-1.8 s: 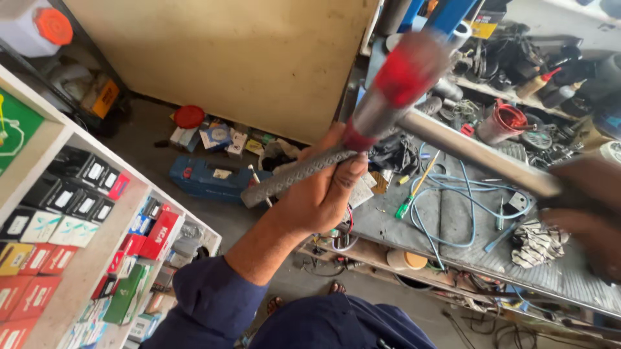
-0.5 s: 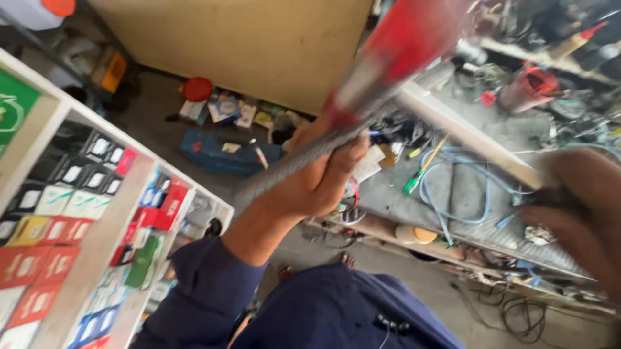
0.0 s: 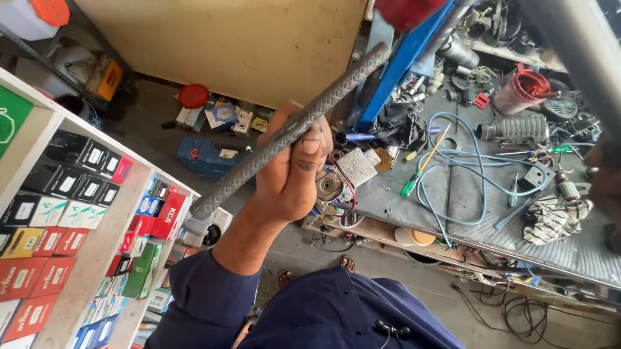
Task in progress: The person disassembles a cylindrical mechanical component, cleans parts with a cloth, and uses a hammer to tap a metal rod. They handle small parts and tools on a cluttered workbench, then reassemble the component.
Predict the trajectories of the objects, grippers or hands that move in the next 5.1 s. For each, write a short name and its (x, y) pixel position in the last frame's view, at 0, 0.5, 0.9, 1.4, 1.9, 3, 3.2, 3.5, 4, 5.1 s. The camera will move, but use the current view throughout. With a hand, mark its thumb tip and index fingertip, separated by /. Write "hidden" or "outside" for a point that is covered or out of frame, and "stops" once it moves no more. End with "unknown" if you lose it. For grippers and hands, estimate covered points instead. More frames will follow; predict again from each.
red-faced mallet with black grip: (572, 53) (552, 54) (518, 90) (503, 103) (501, 109) (484, 177) (502, 183) outside (492, 142) hidden
T-handle socket wrench: (293, 131) (283, 132) (278, 144) (282, 159) (282, 165) (296, 195) (313, 192) (338, 170) (329, 184) (344, 162)
left hand: (317, 137)/(314, 143) (306, 140)/(306, 143) (306, 146)/(308, 149) (319, 149)/(318, 151) (320, 154)/(318, 156) (339, 207)/(340, 167) (358, 205)/(367, 175) (373, 185)/(362, 186) (376, 192)/(368, 188) (376, 179)/(359, 188)
right hand: (545, 179)/(554, 156) (547, 180)/(556, 154) (551, 188)/(558, 162) (562, 191)/(568, 162) (553, 196)/(559, 162) (547, 249)/(560, 192) (588, 255)/(578, 180) (612, 240)/(605, 159) (590, 214)/(585, 177) (557, 227)/(559, 201)

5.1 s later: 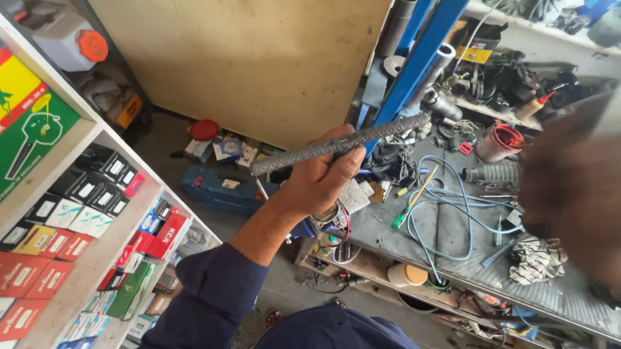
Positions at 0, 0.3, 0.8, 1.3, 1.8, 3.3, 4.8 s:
red-faced mallet with black grip: hidden hidden (443, 174) (420, 203) stops
T-handle socket wrench: (340, 144) (338, 143) (331, 140) (336, 131) (262, 123) (284, 126) (391, 167)
left hand: (360, 155)/(349, 164) (357, 152)/(348, 162) (349, 149)/(341, 158) (335, 143)/(333, 155) (272, 61)/(287, 84) (256, 105)/(279, 133) (343, 188)/(340, 181)
right hand: (475, 189)/(482, 179) (462, 182)/(471, 167) (437, 191)/(446, 182) (388, 162)/(389, 155) (268, 116)/(274, 101) (305, 142)/(288, 147) (423, 153)/(421, 149)

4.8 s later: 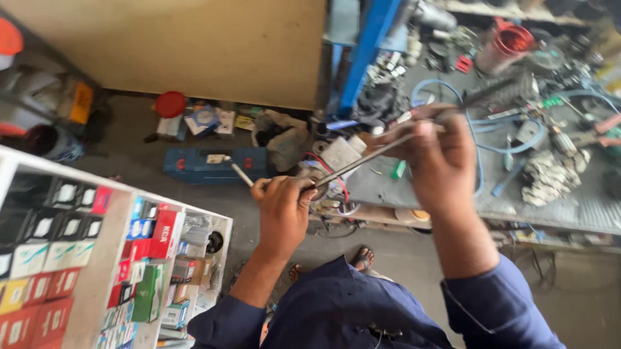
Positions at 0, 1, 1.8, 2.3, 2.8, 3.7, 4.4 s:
T-handle socket wrench: (378, 152) outside outside outside outside stops
left hand: (319, 191)/(313, 184) outside outside outside outside outside outside
right hand: (423, 131)/(418, 123) outside outside outside outside outside outside

